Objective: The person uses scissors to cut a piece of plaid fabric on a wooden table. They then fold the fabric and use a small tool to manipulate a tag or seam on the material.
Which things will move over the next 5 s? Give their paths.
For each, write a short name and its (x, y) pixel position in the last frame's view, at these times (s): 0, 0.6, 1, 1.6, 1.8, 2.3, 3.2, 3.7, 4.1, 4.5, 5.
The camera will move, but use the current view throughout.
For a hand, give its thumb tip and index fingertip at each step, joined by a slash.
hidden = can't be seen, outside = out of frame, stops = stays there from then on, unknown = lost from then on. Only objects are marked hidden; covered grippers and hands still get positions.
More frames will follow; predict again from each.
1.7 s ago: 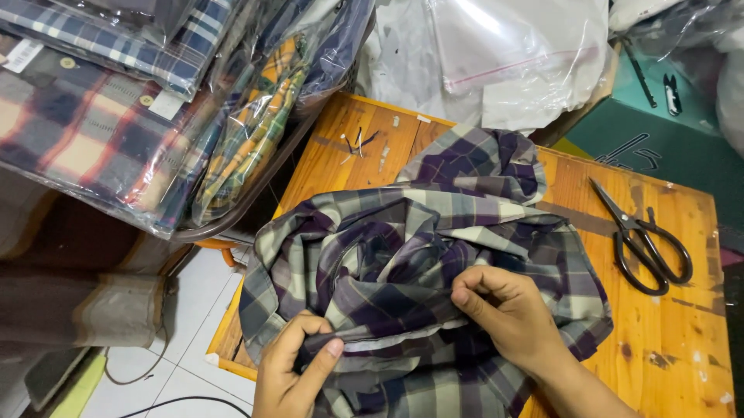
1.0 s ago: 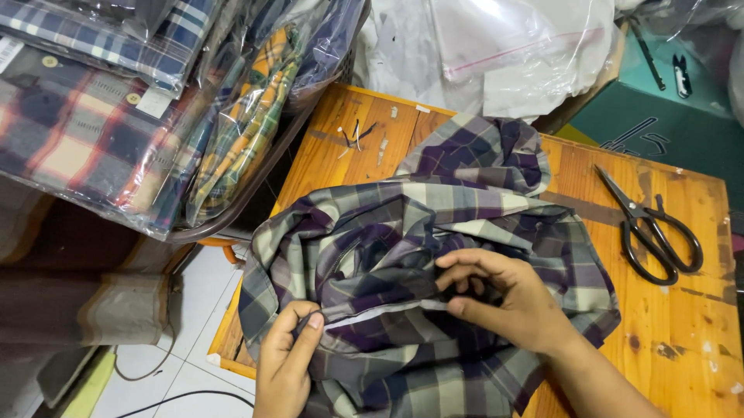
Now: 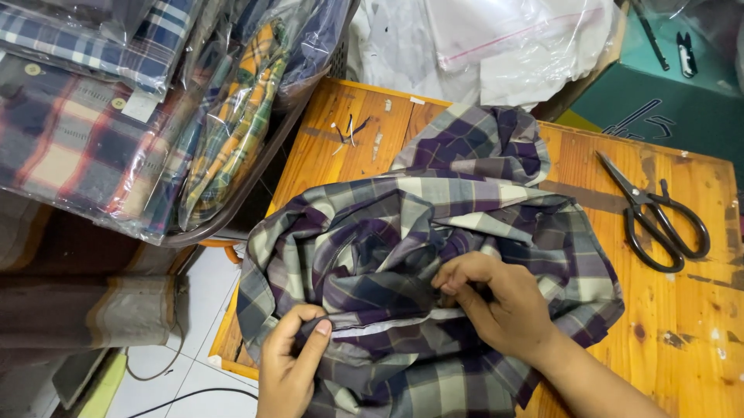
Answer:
purple plaid shirt: (428, 273) (428, 275) (424, 284) (423, 296) (424, 296) (420, 301) (412, 255) (406, 254) (412, 248) (413, 245) (410, 257)
left hand: (324, 323)/(325, 329) (330, 343)/(299, 333) (330, 346)/(315, 269) (364, 380)/(368, 347) (375, 350)/(361, 298) (348, 356)/(349, 311) (357, 294)/(327, 247) (380, 326)/(402, 308) (405, 330)/(388, 264) (310, 265)/(288, 246) (317, 253)/(356, 244)
right hand: (453, 281)/(454, 285) (429, 309)/(437, 266) (445, 310)/(436, 231) (465, 276)/(465, 283) (445, 283)/(457, 278) (470, 281)/(471, 274) (415, 356)/(387, 293) (437, 286)/(428, 266) (431, 316)/(417, 259) (432, 311)/(418, 257) (449, 257)/(436, 239)

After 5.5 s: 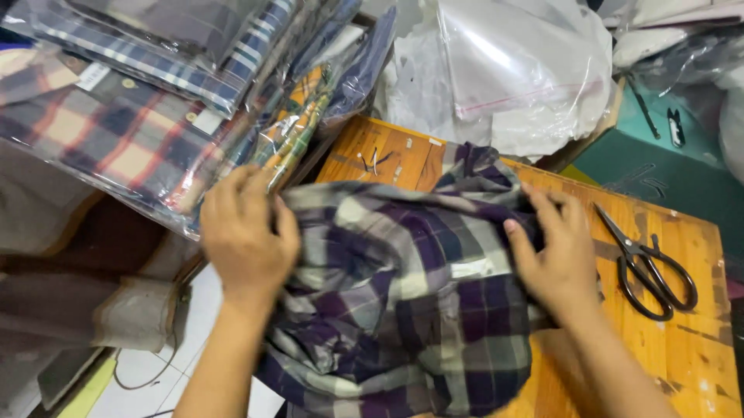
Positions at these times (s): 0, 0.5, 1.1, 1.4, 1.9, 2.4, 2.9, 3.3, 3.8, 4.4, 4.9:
purple plaid shirt: (413, 284) (406, 286) (404, 281) (401, 281) (395, 284) (400, 280) (401, 279) (399, 277) (396, 273) (400, 255) (408, 242)
left hand: (273, 200)/(265, 170) (320, 253)/(353, 218) (272, 254)/(291, 218) (360, 330)/(371, 292) (341, 329)/(327, 313) (340, 322)/(326, 307) (364, 292)/(361, 296) (341, 286)/(343, 294) (327, 280)/(343, 276) (352, 308)/(362, 299) (360, 286)/(365, 289)
right hand: (512, 224)/(525, 186) (424, 351)/(418, 336) (429, 307)/(427, 249) (429, 307)/(427, 252) (431, 307)/(425, 253) (428, 305)/(427, 252) (431, 305)/(428, 253) (434, 307)/(458, 235) (438, 307)/(446, 249) (667, 163)/(683, 151) (687, 161)/(690, 161)

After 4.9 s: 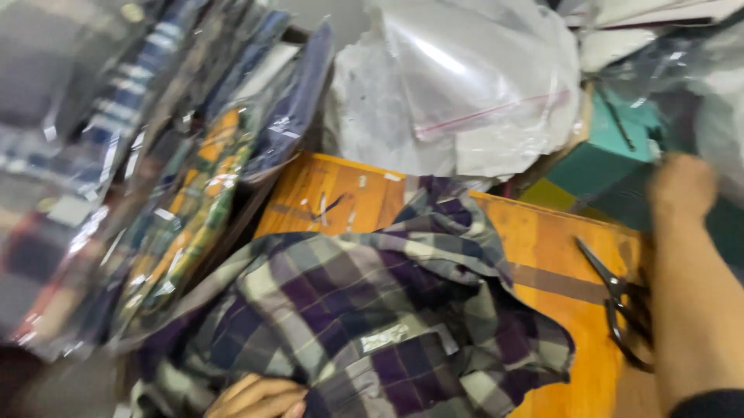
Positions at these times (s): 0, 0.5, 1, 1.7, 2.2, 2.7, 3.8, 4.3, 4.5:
purple plaid shirt: (360, 319) (336, 376) (326, 394) (341, 383) (343, 384) (344, 379) (337, 402) (355, 379) (357, 379)
small black thread snips: (656, 147) (616, 262) outside outside outside outside (427, 354) (456, 372) (461, 375)
left hand: (301, 393)/(309, 395) outside outside outside outside outside outside outside/(337, 415) outside
right hand: (661, 173)/(664, 171) (626, 290)/(607, 279) outside/(351, 408) outside outside outside (399, 379)/(407, 343) (422, 377)/(448, 374) (428, 372)/(456, 376)

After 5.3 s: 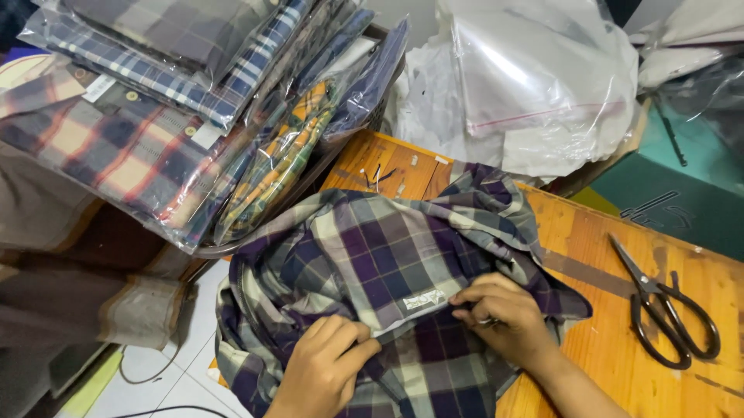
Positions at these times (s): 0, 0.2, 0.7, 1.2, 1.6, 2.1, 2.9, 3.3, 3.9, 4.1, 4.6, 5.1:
purple plaid shirt: (389, 296) (389, 292) (391, 297) (393, 300) (390, 296) (385, 274) (393, 275) (384, 275) (388, 274) stops
small black thread snips: (486, 320) (466, 339) (460, 340) (479, 340) (481, 340) (526, 283) (523, 295) (480, 293) (473, 297) stops
left hand: (351, 341)/(373, 348) (362, 348)/(377, 354) (355, 366)/(371, 363) (364, 362)/(403, 323) (440, 313)/(423, 282) (445, 302)/(439, 297) (458, 310)/(468, 287) stops
right hand: (453, 313)/(481, 325) (439, 325)/(456, 335) (446, 320)/(453, 325) (475, 329)/(478, 338) (471, 325)/(483, 338) (500, 285)/(502, 295) (543, 312)/(509, 302) (490, 309)/(474, 281) (483, 303)/(473, 284) stops

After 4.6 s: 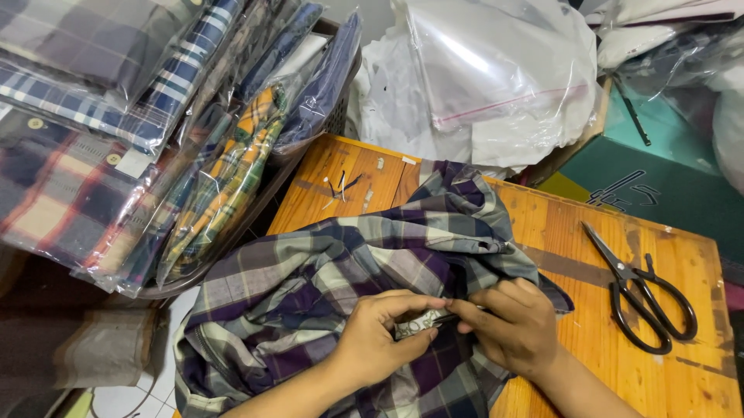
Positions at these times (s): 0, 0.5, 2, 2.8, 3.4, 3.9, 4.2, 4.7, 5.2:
purple plaid shirt: (363, 296) (361, 296) (363, 294) (368, 292) (430, 246) (526, 279) (520, 286) stops
small black thread snips: (449, 317) (450, 318) (454, 306) (453, 301) (544, 301) (670, 381) (659, 380) stops
left hand: (435, 329)/(446, 303) (435, 329)/(446, 303) (435, 325)/(439, 300) (426, 318)/(433, 298) (453, 313)/(456, 292) (599, 381)/(610, 368) (610, 381)/(622, 371) stops
right hand: (461, 321)/(450, 304) (465, 322)/(450, 302) (468, 311)/(455, 293) (465, 305)/(452, 289) (532, 308)/(543, 295) (667, 389)/(669, 361) (665, 390)/(660, 365) (658, 386)/(655, 365) (659, 386)/(655, 363)

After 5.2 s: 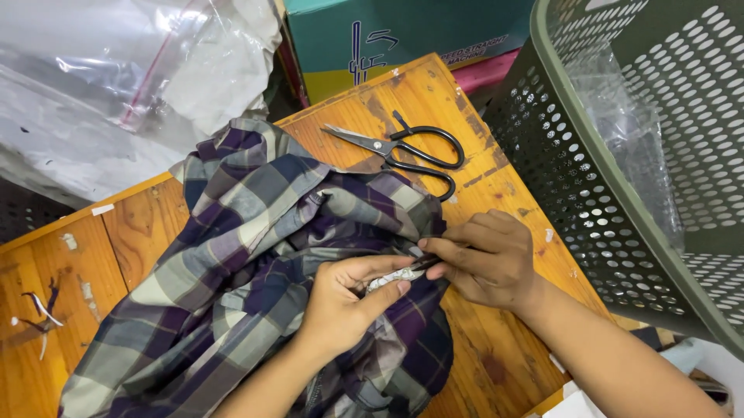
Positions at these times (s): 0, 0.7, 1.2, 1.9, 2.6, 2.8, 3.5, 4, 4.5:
right hand: (428, 273)/(421, 245) (426, 274)/(419, 247) (424, 274)/(417, 252) (425, 276)/(418, 255) (422, 275)/(418, 255) (423, 277)/(418, 256) (421, 276)/(417, 259) (422, 277)/(419, 262) (423, 278)/(420, 265)

